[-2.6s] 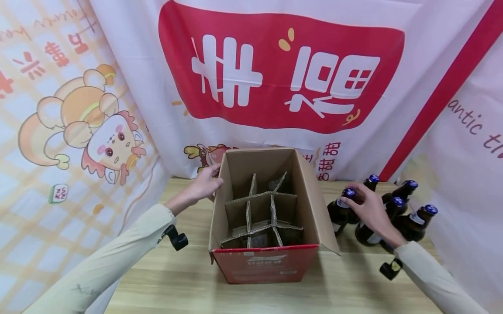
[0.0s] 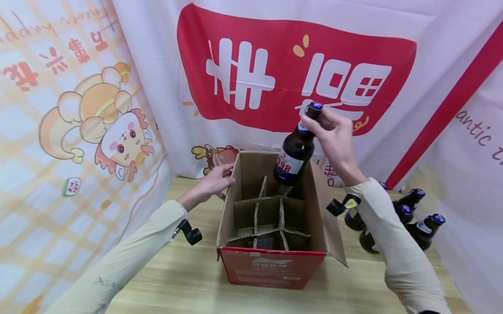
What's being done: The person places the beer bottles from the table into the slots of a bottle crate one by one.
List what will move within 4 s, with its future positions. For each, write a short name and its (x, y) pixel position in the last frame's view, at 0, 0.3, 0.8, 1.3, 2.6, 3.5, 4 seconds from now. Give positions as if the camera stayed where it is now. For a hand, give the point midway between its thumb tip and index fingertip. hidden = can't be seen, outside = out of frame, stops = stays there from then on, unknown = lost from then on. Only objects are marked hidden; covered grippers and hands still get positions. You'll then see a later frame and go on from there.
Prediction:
brown beer bottle with blue cap: (296, 149) (273, 154) (251, 169) (248, 184) (247, 189) stops
brown beer bottle with blue cap: (358, 216) (358, 216) (358, 216) (358, 216) (358, 216) (358, 216) (375, 204)
right hand: (300, 113) (271, 120) (248, 142) (243, 171) (276, 162) (361, 168) (371, 184)

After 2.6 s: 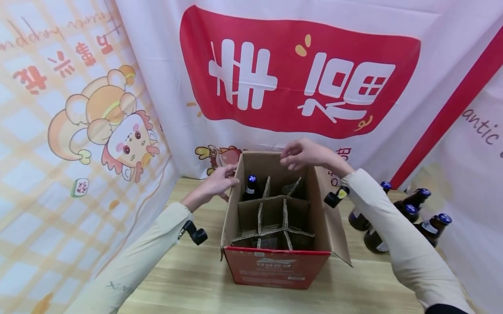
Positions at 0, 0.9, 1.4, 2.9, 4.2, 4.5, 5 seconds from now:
brown beer bottle with blue cap: (362, 216) (362, 216) (366, 207) (361, 183) (318, 137) (293, 151) (282, 165)
right hand: (279, 161) (364, 168) (375, 183) (369, 165) (326, 105) (294, 120) (273, 138)

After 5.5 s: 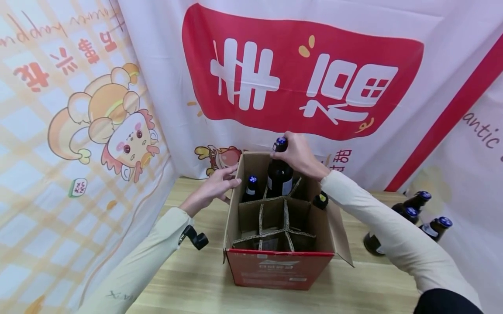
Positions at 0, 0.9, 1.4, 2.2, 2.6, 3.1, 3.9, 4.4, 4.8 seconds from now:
brown beer bottle with blue cap: (280, 173) (279, 188) stops
brown beer bottle with blue cap: (383, 238) (383, 238) (383, 238) (383, 238) (383, 238) (388, 234) (370, 215) (360, 208) (359, 208)
right hand: (271, 149) (273, 184) (274, 176) (291, 155) (322, 156) (382, 193) (374, 192) (358, 189) (361, 190)

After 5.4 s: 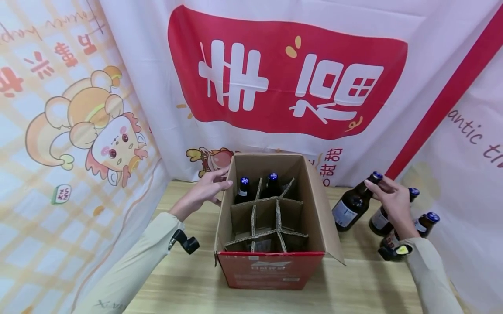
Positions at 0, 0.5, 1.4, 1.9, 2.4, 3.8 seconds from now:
brown beer bottle with blue cap: (354, 203) (359, 184) (325, 149) (274, 176) (251, 192) (245, 194)
right hand: (367, 179) (366, 158) (342, 113) (277, 142) (245, 163) (243, 161)

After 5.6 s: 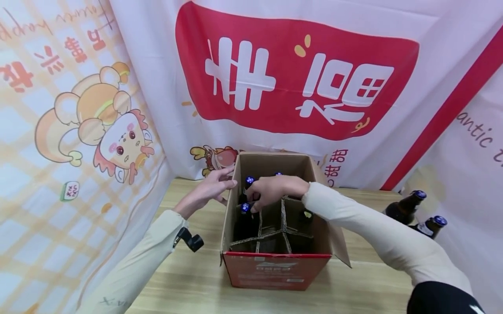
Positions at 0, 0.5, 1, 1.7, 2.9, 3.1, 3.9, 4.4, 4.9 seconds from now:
brown beer bottle with blue cap: (404, 208) (404, 208) (404, 208) (404, 208) (392, 214) (386, 212) (358, 202) stops
right hand: (246, 208) (262, 186) (286, 171) (329, 161) (413, 187) (402, 187) (363, 185) (359, 182) (365, 175)

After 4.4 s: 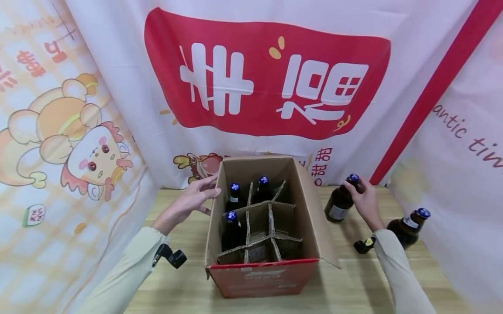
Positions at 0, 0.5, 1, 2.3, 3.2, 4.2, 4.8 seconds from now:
brown beer bottle with blue cap: (342, 200) (344, 201) (347, 188) (326, 158) (272, 185) (270, 197) (268, 200)
right hand: (344, 180) (349, 173) (349, 159) (336, 120) (264, 156) (272, 172) (266, 179)

